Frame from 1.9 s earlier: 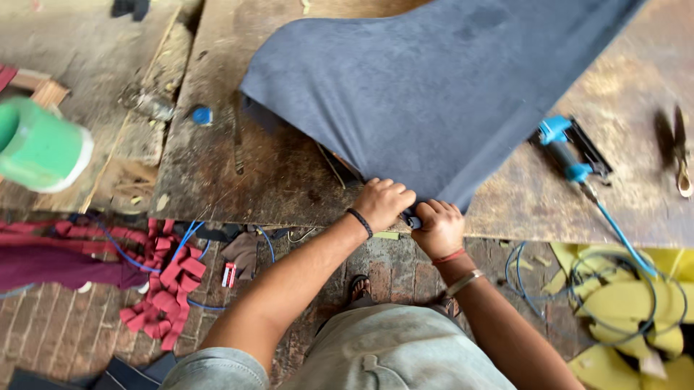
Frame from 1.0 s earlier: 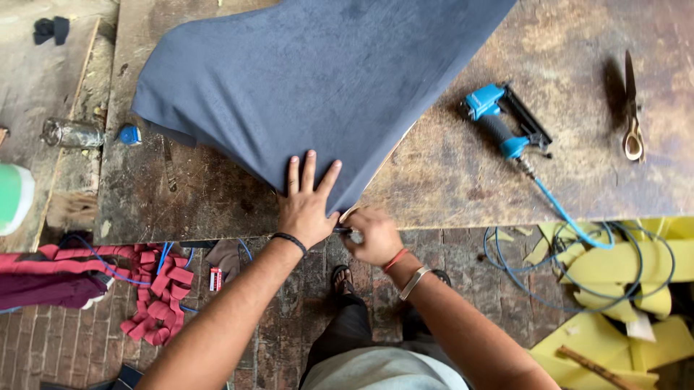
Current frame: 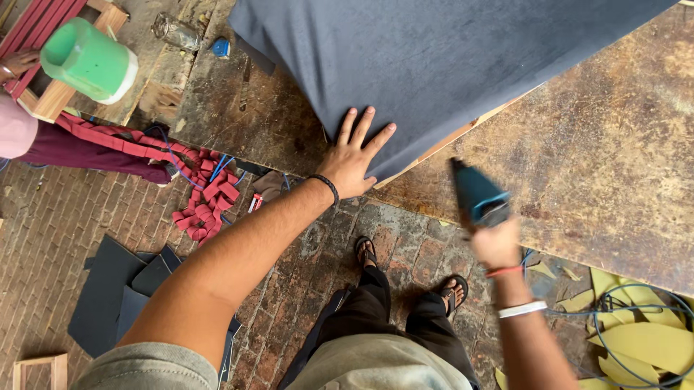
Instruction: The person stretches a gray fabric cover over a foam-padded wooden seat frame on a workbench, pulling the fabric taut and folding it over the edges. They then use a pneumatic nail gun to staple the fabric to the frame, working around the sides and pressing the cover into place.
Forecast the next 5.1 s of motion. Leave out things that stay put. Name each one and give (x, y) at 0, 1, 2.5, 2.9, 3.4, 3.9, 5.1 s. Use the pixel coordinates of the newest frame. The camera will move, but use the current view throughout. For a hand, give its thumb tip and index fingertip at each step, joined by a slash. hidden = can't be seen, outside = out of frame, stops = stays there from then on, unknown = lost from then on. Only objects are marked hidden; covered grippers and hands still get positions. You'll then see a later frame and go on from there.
wooden seat frame with gray fabric cover: (401, 60) (401, 70) (406, 31) outside outside outside outside
blue pneumatic nail gun: (480, 198) (393, 213) (506, 181) stops
left hand: (369, 179)/(393, 124) (342, 163)/(391, 125) (397, 150)/(391, 80) (421, 108)/(418, 62) (390, 112)/(393, 77) (483, 85)/(474, 30) (570, 51)/(557, 43)
right hand: (461, 209)/(475, 193) (378, 228)/(382, 213) (480, 97)/(521, 82) (532, 35)/(540, 33) (504, 45)/(503, 45) (576, 39)/outside (625, 12)/(627, 11)

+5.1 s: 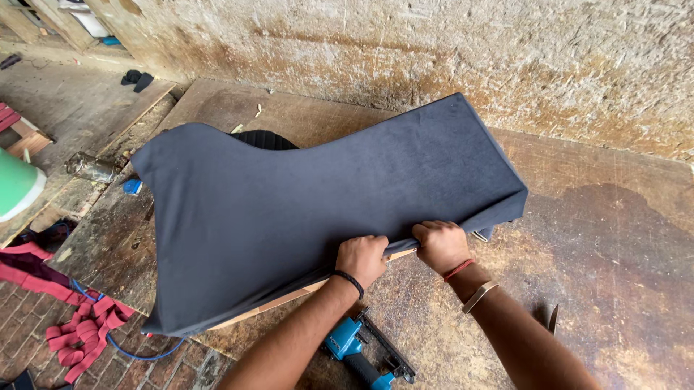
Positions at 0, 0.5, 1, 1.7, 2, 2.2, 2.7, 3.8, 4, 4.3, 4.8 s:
wooden seat frame with gray fabric cover: (320, 200) (343, 199) (343, 190) (328, 205) (329, 208) (328, 208) (328, 214) (346, 204) (347, 201) (352, 197) (351, 193)
blue pneumatic nail gun: (363, 352) (363, 352) (363, 352) (358, 346) (364, 345) (412, 314) (429, 290) (465, 305) stops
left hand: (388, 258)/(380, 251) (402, 232)/(410, 206) (402, 242)/(415, 204) (404, 246)/(420, 204) (404, 248)/(419, 206) (403, 250)/(419, 207) (403, 260)/(419, 210) (462, 249)/(475, 207) (478, 227)/(500, 206) (492, 230)/(503, 225) (514, 232)/(502, 230)
right hand: (420, 237)/(420, 237) (421, 245)/(421, 245) (412, 238)/(411, 238) (348, 367)/(355, 340) (370, 365)/(373, 337) (398, 330)/(406, 317) (412, 292)/(413, 287) (494, 224)/(484, 233) (492, 234)/(482, 244) (489, 240)/(479, 252) (538, 233)/(516, 223)

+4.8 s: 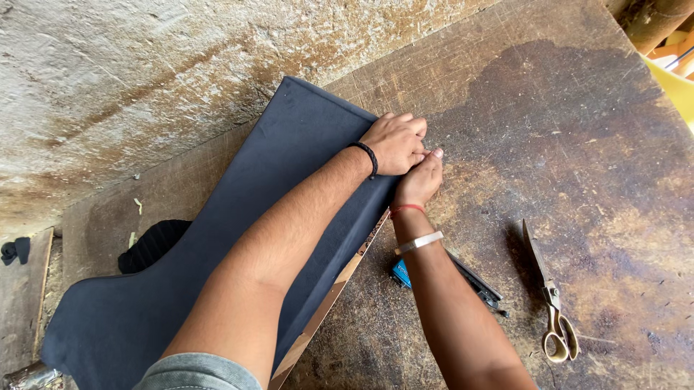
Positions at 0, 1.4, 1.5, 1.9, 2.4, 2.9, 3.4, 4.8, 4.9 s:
blue pneumatic nail gun: (418, 273) (457, 220) (455, 206) (439, 203) (423, 219) (390, 237) (389, 243) (318, 355) (307, 359)
left hand: (422, 158)/(411, 163) (398, 171)/(376, 112) (398, 173)/(375, 113) (387, 186)/(377, 119) (346, 229)/(333, 182) (341, 237)/(331, 188) (312, 224)/(320, 202) (239, 323)/(229, 296) (238, 322)/(229, 296)
right hand: (443, 145)/(418, 148) (438, 228)/(447, 213) (435, 210)/(437, 199) (419, 205)/(422, 198) (408, 220)/(410, 222) (405, 248)/(388, 216) (400, 253)/(403, 239) (327, 333)/(316, 335) (318, 339)/(310, 339)

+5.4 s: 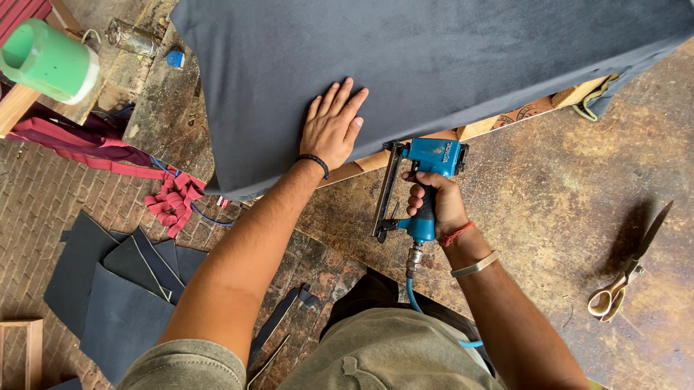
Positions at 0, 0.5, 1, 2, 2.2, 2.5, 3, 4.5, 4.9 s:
wooden seat frame with gray fabric cover: (396, 54) (388, 58) (376, 60) (390, 56) (389, 54) (392, 41) (378, 58) (334, 79) (333, 77)
blue pneumatic nail gun: (423, 181) (454, 176) (471, 166) (391, 192) (395, 190) (383, 198) (356, 194) (312, 225) (327, 225)
left hand: (359, 117)/(364, 90) (384, 109)/(374, 73) (396, 106)/(384, 70) (345, 90)/(356, 82) (349, 91)/(359, 83) (300, 124)/(290, 100) (303, 136)/(289, 107) (274, 146)/(285, 143) (267, 144)/(277, 141)
right hand: (419, 173)/(408, 175) (449, 204)/(461, 165) (476, 195)/(485, 163) (400, 206)/(397, 172) (410, 206)/(406, 176) (393, 215)/(390, 178) (373, 206)/(378, 185) (327, 207)/(321, 213) (335, 209)/(338, 212)

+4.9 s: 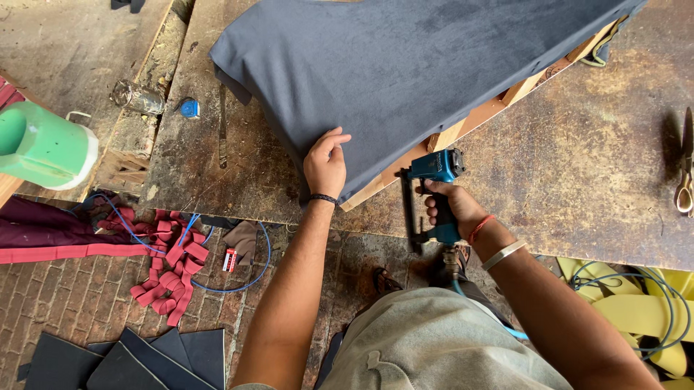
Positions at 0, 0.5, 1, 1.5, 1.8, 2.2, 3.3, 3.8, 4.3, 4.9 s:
wooden seat frame with gray fabric cover: (401, 60) (402, 63) (399, 65) (411, 68) (434, 79) (432, 81) (413, 105) (388, 112) (382, 137) (383, 199)
blue pneumatic nail gun: (434, 192) (506, 181) (520, 177) (520, 177) (520, 177) (518, 171) (433, 115) (420, 96) (336, 159) (336, 159)
left hand: (338, 143)/(347, 137) (347, 156)/(323, 133) (320, 140)/(311, 143) (322, 175)/(332, 186) (364, 223)/(365, 218) (390, 224)/(388, 219) (288, 209)/(273, 182) (249, 179)/(254, 168) (259, 178)/(266, 169) (266, 185)/(276, 184)
right hand: (425, 183)/(420, 191) (492, 191)/(496, 161) (393, 160)/(406, 113) (416, 202)/(409, 142) (461, 204)/(444, 157) (507, 190)/(515, 154) (447, 144)/(436, 114) (449, 133)/(440, 108) (295, 225)/(298, 188) (315, 222)/(312, 209)

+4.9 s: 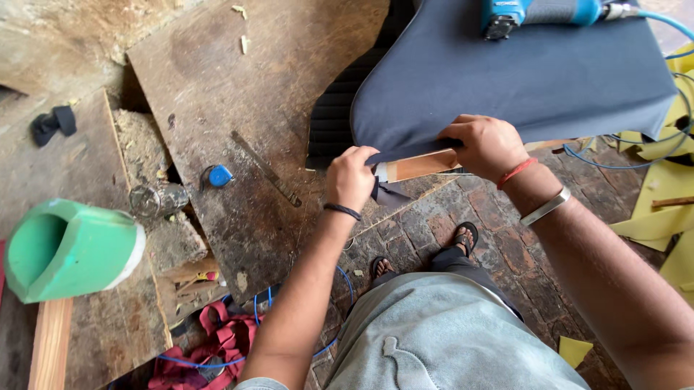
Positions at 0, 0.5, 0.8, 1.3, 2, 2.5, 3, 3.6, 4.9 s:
wooden seat frame with gray fabric cover: (520, 65) (513, 35) (515, 28) (517, 57) (520, 47) (513, 42) (513, 56) (519, 74) (516, 43)
blue pneumatic nail gun: (534, 13) (534, 13) (534, 13) (534, 13) (534, 13) outside (451, 197) (424, 206) (600, 44)
left hand: (364, 160)/(375, 151) (388, 168)/(379, 158) (373, 162)/(378, 161) (381, 133)/(371, 118) (387, 174)/(401, 128) (381, 171)/(397, 121) (370, 170)/(398, 124) (369, 168)/(400, 125) (424, 91)/(395, 53)
right hand: (451, 147)/(436, 140) (399, 152)/(406, 147) (407, 151)/(406, 151) (410, 163)/(416, 165) (439, 168)/(431, 161) (515, 25)/outside (454, 205)/(431, 174) (430, 213)/(426, 195) (515, 153)/(519, 111)

